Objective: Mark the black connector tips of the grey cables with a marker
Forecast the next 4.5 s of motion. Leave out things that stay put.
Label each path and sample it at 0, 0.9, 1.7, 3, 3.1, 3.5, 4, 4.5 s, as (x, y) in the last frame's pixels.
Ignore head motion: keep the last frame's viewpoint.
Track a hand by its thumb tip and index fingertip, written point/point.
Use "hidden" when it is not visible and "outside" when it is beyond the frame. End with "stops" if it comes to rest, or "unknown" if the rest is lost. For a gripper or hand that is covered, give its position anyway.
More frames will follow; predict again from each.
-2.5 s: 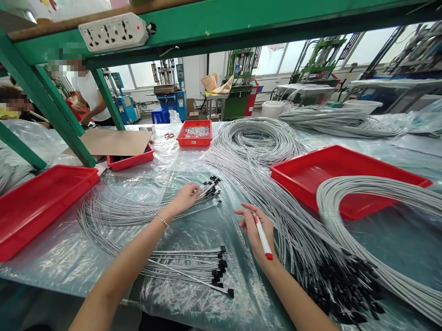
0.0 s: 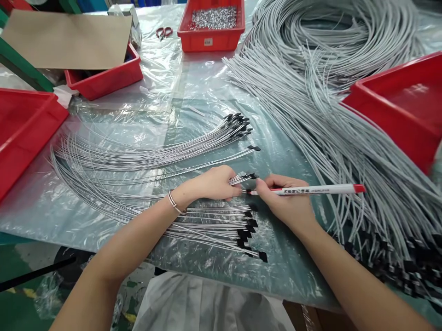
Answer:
white marker with red end: (311, 189) (352, 192) (305, 189) (358, 192) (355, 192) (355, 193) (283, 207) (308, 218)
left hand: (246, 192)/(230, 196) (253, 189)/(235, 195) (248, 188)/(225, 187) (252, 196)/(222, 190) (253, 195)/(224, 193) (257, 207)/(232, 195) (250, 189)/(233, 191) (249, 184)/(231, 191)
right hand: (256, 182)/(267, 198) (288, 168)/(285, 184) (259, 178)/(267, 193) (291, 169)/(286, 187) (291, 170)/(287, 187) (295, 167)/(286, 181) (257, 182)/(255, 179) (267, 184)/(262, 180)

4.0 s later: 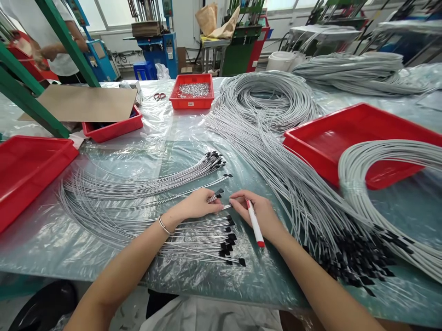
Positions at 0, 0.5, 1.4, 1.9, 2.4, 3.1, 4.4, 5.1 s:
white marker with red end: (254, 222) (268, 228) (264, 207) (264, 206) (284, 212) (260, 205) (276, 202) (263, 201)
right hand: (232, 203)/(232, 201) (238, 203)/(236, 201) (231, 200)/(235, 211) (232, 202)/(239, 214) (247, 191)/(250, 193) (231, 198)/(238, 209) (246, 189)/(245, 201) (234, 193)/(236, 205)

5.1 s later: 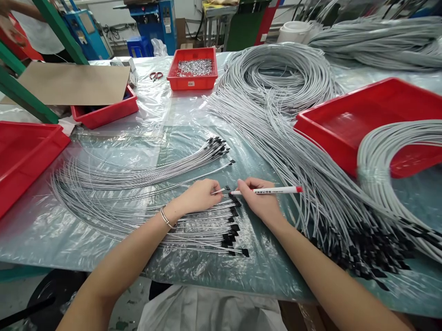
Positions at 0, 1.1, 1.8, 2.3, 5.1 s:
white marker with red end: (269, 190) (297, 193) (272, 191) (269, 193) (261, 175)
left hand: (228, 196)/(218, 200) (225, 194)/(209, 204) (229, 195)/(221, 199) (228, 196)/(221, 199) unknown
right hand: (237, 182)/(240, 195) (260, 177)/(259, 191) (242, 182)/(243, 195) (237, 185)/(246, 199) (245, 162)/(245, 165)

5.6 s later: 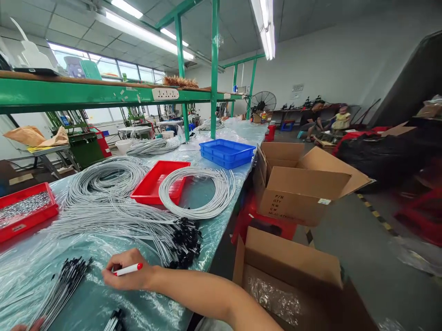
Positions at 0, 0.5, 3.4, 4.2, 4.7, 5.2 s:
white marker with red end: (128, 269) (130, 275) (105, 298) (124, 281) (125, 284) (128, 272)
small bunch of grey cables with black tips: hidden outside hidden (77, 330) (80, 328) outside
right hand: (104, 276)/(108, 275) (105, 277)/(109, 282) (90, 289)/(90, 281) (99, 303)/(114, 307) (100, 307)/(115, 310) (105, 293)/(116, 302)

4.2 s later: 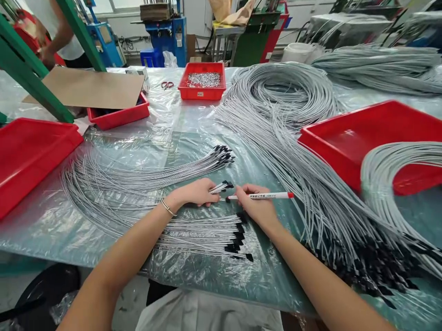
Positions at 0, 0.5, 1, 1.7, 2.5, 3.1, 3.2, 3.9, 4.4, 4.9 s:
white marker with red end: (262, 196) (264, 200) (278, 196) (287, 202) (273, 200) (263, 199) (263, 200) (288, 198) (285, 197) (269, 195)
left hand: (223, 200)/(214, 203) (223, 199)/(215, 203) (225, 201)/(214, 205) (228, 201)/(220, 206) (226, 201)/(216, 205) (224, 202)/(214, 206) (223, 202)/(215, 206) (225, 188)/(219, 194) (228, 194)/(219, 201) (226, 197)/(218, 202)
right hand: (236, 188)/(240, 201) (235, 192)/(240, 204) (246, 188)/(248, 202) (253, 187)/(250, 201) (241, 189)/(242, 203) (235, 192)/(241, 206) (235, 192)/(242, 206) (256, 184)/(253, 197) (253, 183)/(251, 196) (242, 187)/(244, 199)

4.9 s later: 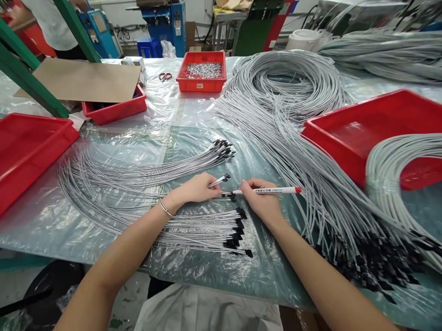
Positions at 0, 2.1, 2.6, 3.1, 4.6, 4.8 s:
white marker with red end: (269, 190) (266, 191) (269, 188) (258, 187) (255, 190) (261, 187)
right hand: (242, 182)/(244, 195) (256, 168)/(245, 174) (257, 166)/(250, 160) (240, 171)/(236, 172) (226, 182)/(234, 195) (232, 180)/(238, 194)

